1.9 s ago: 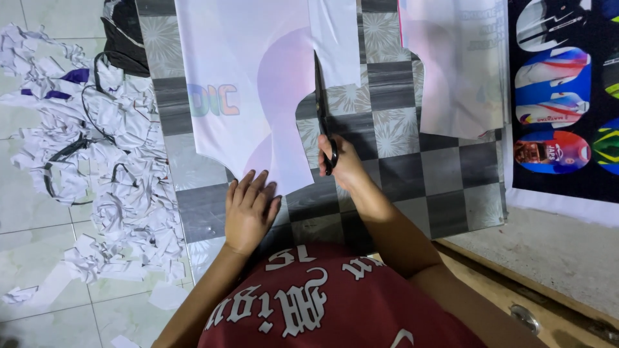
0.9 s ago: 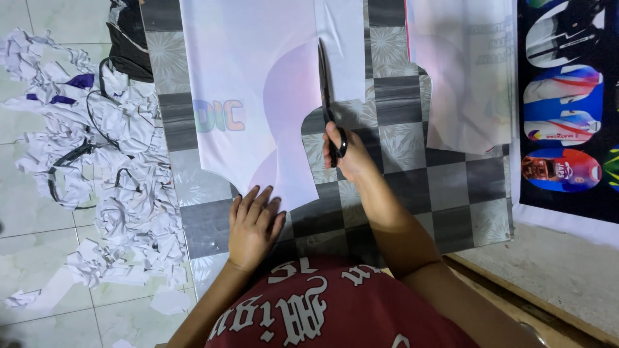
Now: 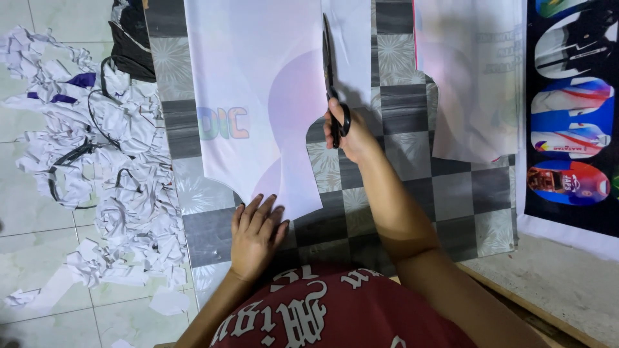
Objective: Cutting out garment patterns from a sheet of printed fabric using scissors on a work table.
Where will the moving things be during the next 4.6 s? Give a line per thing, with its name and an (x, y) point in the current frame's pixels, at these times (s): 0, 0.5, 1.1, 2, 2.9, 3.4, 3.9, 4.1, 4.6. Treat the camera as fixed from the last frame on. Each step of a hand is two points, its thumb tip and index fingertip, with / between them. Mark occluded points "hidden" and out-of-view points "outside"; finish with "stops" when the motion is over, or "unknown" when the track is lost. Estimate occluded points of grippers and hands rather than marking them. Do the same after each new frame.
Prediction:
black tailor scissors: (332, 87) (331, 80) (330, 61) (329, 37) (329, 5) outside outside outside outside
right hand: (332, 99)/(327, 117) (330, 91)/(326, 110) (329, 73)/(328, 93) (328, 47)/(327, 70) (328, 10)/(324, 39) (323, 3)/(324, 30) outside/(322, 8) outside/(322, 9) outside

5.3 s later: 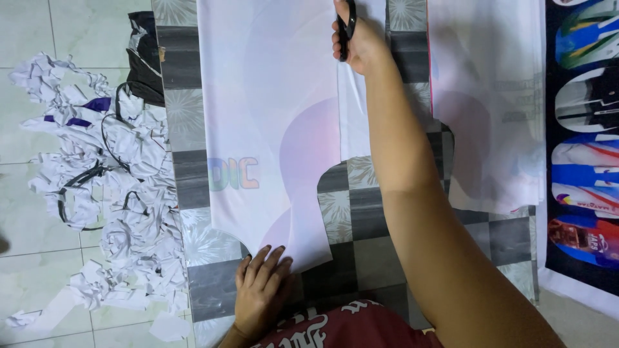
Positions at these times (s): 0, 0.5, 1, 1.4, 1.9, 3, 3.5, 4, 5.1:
black tailor scissors: (345, 17) (347, 18) (355, 12) (370, 144) (264, 285) (296, 256) (145, 248) (365, 227) (365, 235)
white fabric offcut strip: (354, 111) (354, 111) (360, 96) (368, 144) outside (312, 267) (90, 283) hidden hidden
left hand: (290, 277)/(289, 261) (290, 276)/(289, 261) (293, 274)/(290, 259) (295, 291)/(293, 274) (244, 343)/(247, 330) (147, 310)/(159, 289) (105, 257)/(120, 245) outside outside
right hand: outside/(336, 28) outside/(338, 24) (336, 24)/(349, 44) (376, 191)/(383, 176) (257, 345)/(266, 326) (295, 301)/(302, 295) (135, 305)/(159, 284) (327, 254)/(344, 258) (205, 159)/(219, 157)

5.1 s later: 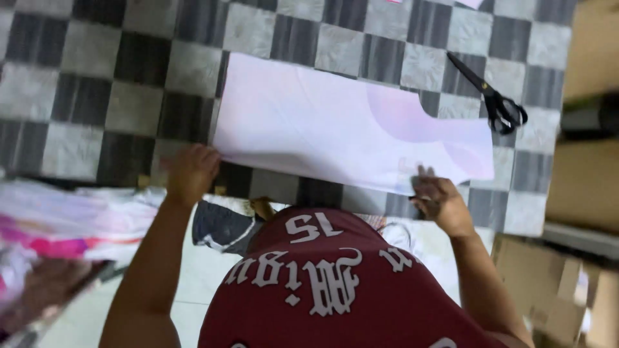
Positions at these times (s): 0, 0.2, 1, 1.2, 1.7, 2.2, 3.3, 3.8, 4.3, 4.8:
pale pink garment panel with colorful letters: (343, 128) (347, 127) (309, 131) (316, 114) (316, 111) (320, 120) (319, 139) stops
pale pink garment panel with dark text and red edge: outside outside outside outside outside outside outside outside (316, 74) (317, 112)
left hand: (220, 159)/(216, 155) (212, 145)/(211, 146) (205, 32)/(211, 25) (217, 22)/(217, 8) (258, 50)/(251, 21) (257, 48)/(250, 17) outside outside outside (200, 34)/(201, 33)
right hand: (413, 197)/(416, 188) (423, 189)/(423, 183) (453, 94)/(452, 91) (446, 77)/(450, 69) (455, 106)/(465, 90) (461, 118)/(470, 107) outside outside (575, 103)/(585, 109) (487, 102)/(486, 98)

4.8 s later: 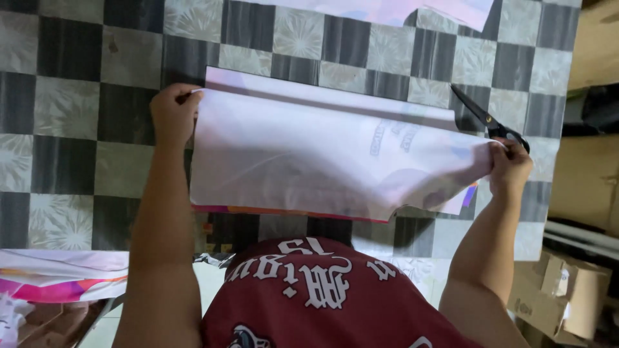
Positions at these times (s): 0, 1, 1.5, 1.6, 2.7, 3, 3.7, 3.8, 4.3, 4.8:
pale pink garment panel with dark text and red edge: (324, 157) (322, 151) (323, 152) (323, 152) (351, 153) (330, 144) (350, 153) (364, 148) (372, 147) (372, 148)
left hand: (199, 94)/(200, 92) (206, 77)/(206, 72) (216, 71)/(219, 63) (215, 70)/(218, 63) (211, 95)/(217, 80) (173, 95)/(179, 76) (373, 65)/(379, 51) (406, 72)/(415, 60) (427, 87)/(426, 69) (315, 123)/(304, 115)
right hand: (496, 144)/(496, 140) (488, 127)/(489, 121) (480, 117)/(477, 108) (472, 115)/(475, 110) (202, 128)/(231, 117) (227, 173)/(238, 162) (388, 204)/(381, 208) (418, 202)/(412, 213) (450, 183)/(462, 179) (323, 105)/(311, 79)

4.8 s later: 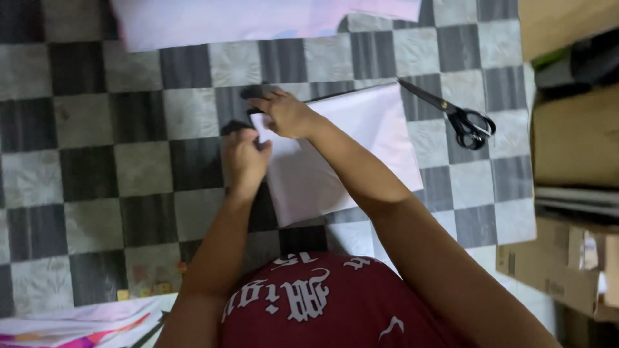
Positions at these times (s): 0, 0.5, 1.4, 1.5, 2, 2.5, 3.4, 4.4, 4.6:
pale pink garment panel with colorful letters: hidden hidden hidden hidden (206, 201) (215, 149) (173, 194) outside outside
pale pink garment panel with dark text and red edge: (339, 155) (294, 179) (130, 145) (119, 127) (199, 187) (215, 149) (173, 194) outside outside
left hand: (268, 142)/(256, 137) (267, 164)/(260, 154) outside/(6, 112) outside/(22, 121) (184, 255)/(186, 250) (162, 128)/(161, 125) (224, 215)/(228, 209) outside outside
right hand: (270, 124)/(250, 102) (289, 135)/(283, 119) (300, 29)/(308, 13) (308, 75)/(303, 53) (299, 229)/(291, 225) (272, 107)/(272, 95) (247, 186)/(250, 188) unknown

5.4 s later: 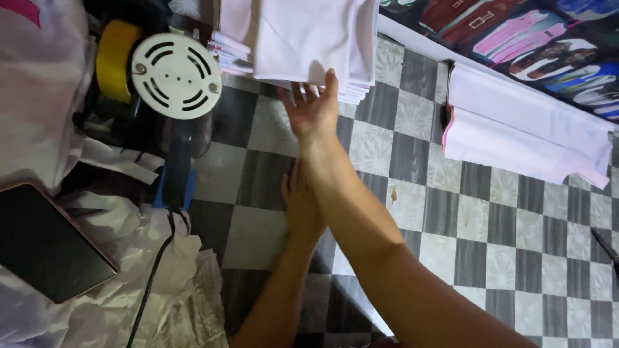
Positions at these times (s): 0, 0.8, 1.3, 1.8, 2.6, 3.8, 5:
pale pink garment panel with colorful letters: (305, 41) (324, 44) (324, 44) hidden hidden hidden hidden
pale pink garment panel with dark text and red edge: (305, 41) (324, 44) (324, 44) hidden hidden hidden hidden
left hand: (328, 189)/(316, 166) (317, 176)/(314, 157) (299, 88)/(292, 85) (412, 220)/(411, 205) outside outside outside
right hand: (332, 73)/(318, 75) (397, 245)/(394, 247) outside (576, 317)/(574, 312) outside outside outside

